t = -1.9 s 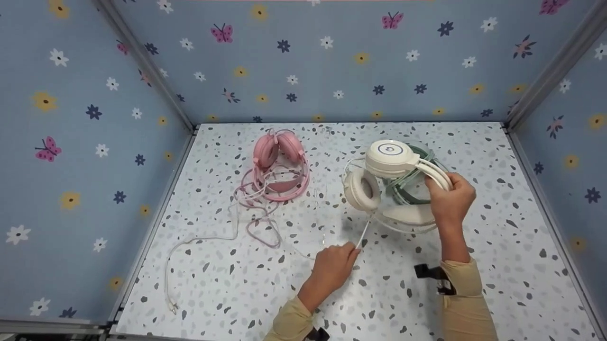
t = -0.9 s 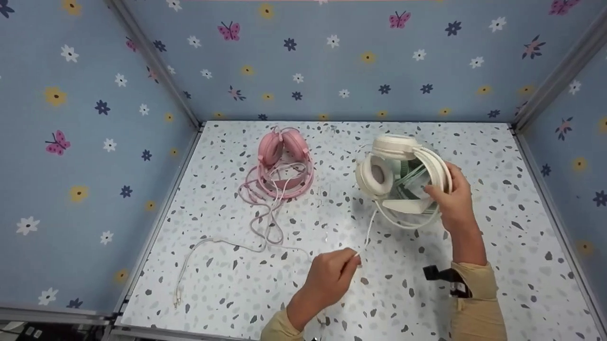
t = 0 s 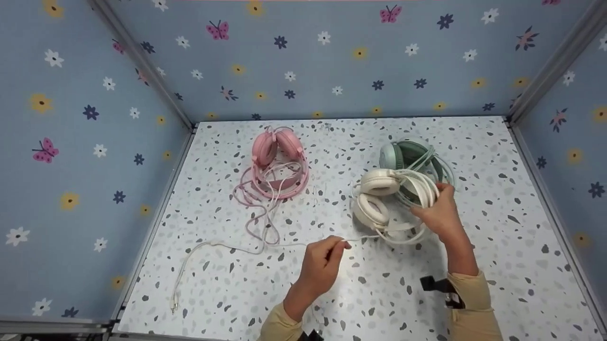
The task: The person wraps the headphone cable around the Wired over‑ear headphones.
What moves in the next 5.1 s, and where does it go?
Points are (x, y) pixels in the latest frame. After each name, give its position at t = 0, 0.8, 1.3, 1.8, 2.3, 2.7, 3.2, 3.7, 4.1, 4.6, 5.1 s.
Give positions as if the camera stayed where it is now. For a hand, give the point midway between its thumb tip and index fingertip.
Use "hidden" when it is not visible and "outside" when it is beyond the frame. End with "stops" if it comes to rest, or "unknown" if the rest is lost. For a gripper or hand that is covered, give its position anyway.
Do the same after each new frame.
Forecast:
cream wired over-ear headphones: (393, 204) (394, 208) (388, 203) (387, 197) (370, 208) (354, 223) (358, 221) (372, 195) (372, 194) (405, 167) (404, 169)
left hand: (341, 241) (339, 247) (340, 253) (339, 211) (336, 166) (331, 145) (331, 179) (342, 213) (344, 225) (333, 249) (324, 246)
right hand: (419, 190) (429, 199) (418, 192) (416, 186) (400, 188) (385, 199) (393, 195) (409, 187) (406, 180) (440, 163) (439, 166)

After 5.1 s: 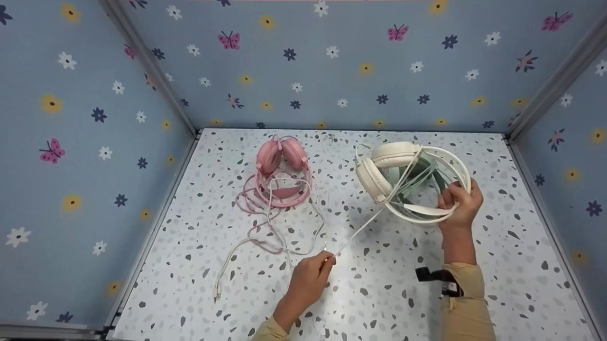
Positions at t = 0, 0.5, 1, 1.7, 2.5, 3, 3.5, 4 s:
cream wired over-ear headphones: (411, 182) (401, 189) (380, 206) (370, 226) (382, 196) (392, 186) (412, 180) (401, 184)
left hand: (329, 256) (332, 232) (340, 194) (348, 170) (336, 212) (339, 231) (327, 248) (325, 252)
right hand: (445, 180) (428, 181) (405, 189) (402, 201) (425, 185) (432, 178) (453, 176) (433, 176)

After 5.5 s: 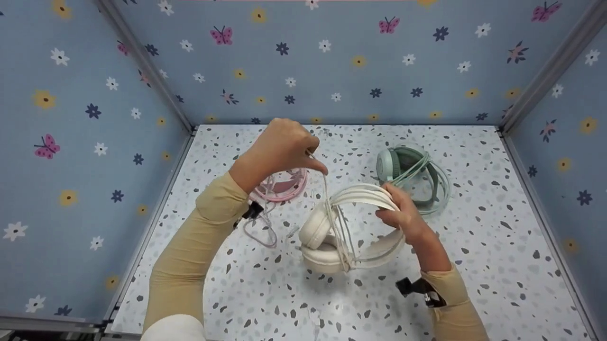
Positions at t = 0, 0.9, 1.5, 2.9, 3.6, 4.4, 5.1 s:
cream wired over-ear headphones: (350, 229) (363, 204) (381, 186) (376, 202) (357, 235) (354, 226) (372, 208)
left hand: (308, 163) (329, 192) (338, 240) (312, 223) (331, 193) unknown
right hand: (371, 204) (403, 185) (416, 177) (398, 186) (379, 213) (393, 200) (408, 196)

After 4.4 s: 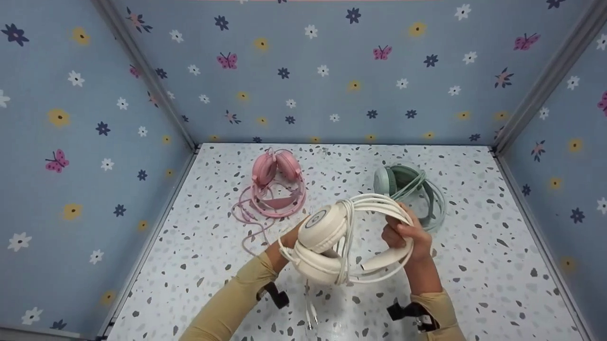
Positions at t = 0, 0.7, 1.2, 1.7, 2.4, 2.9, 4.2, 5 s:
cream wired over-ear headphones: (349, 240) (367, 223) (372, 221) (368, 219) (369, 221) (367, 224) (343, 179) (340, 176)
right hand: (387, 214) (402, 211) (406, 211) (402, 221) (398, 230) (393, 233) (382, 235) (382, 246)

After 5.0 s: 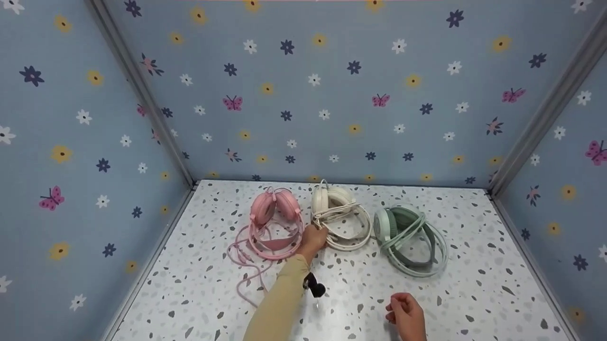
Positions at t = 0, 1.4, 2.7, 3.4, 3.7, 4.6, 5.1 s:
pink wired over-ear headphones: (276, 223) (276, 223) (276, 223) (277, 226) (281, 235) (315, 278) (318, 279)
left hand: (318, 227) (301, 315) (282, 247) (278, 250) (288, 261) (333, 304) (307, 315)
right hand: (386, 293) (373, 304) (369, 309) (370, 310) (369, 312) (345, 287) (345, 284)

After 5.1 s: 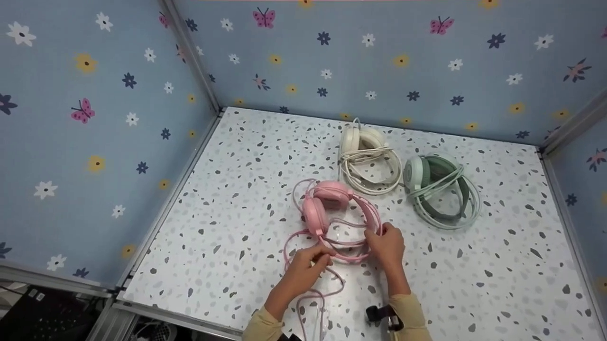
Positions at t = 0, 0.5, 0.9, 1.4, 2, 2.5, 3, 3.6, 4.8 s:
pink wired over-ear headphones: (341, 220) (376, 234) (393, 241) (396, 229) (403, 199) (403, 197) (403, 187) (408, 185) (403, 194)
left hand: (326, 250) (329, 248) (336, 246) (332, 212) (342, 173) (338, 162) (374, 185) (387, 204) (370, 230)
right hand: (367, 227) (409, 226) (417, 241) (427, 215) (438, 187) (441, 183) (443, 178) (456, 184) (431, 176)

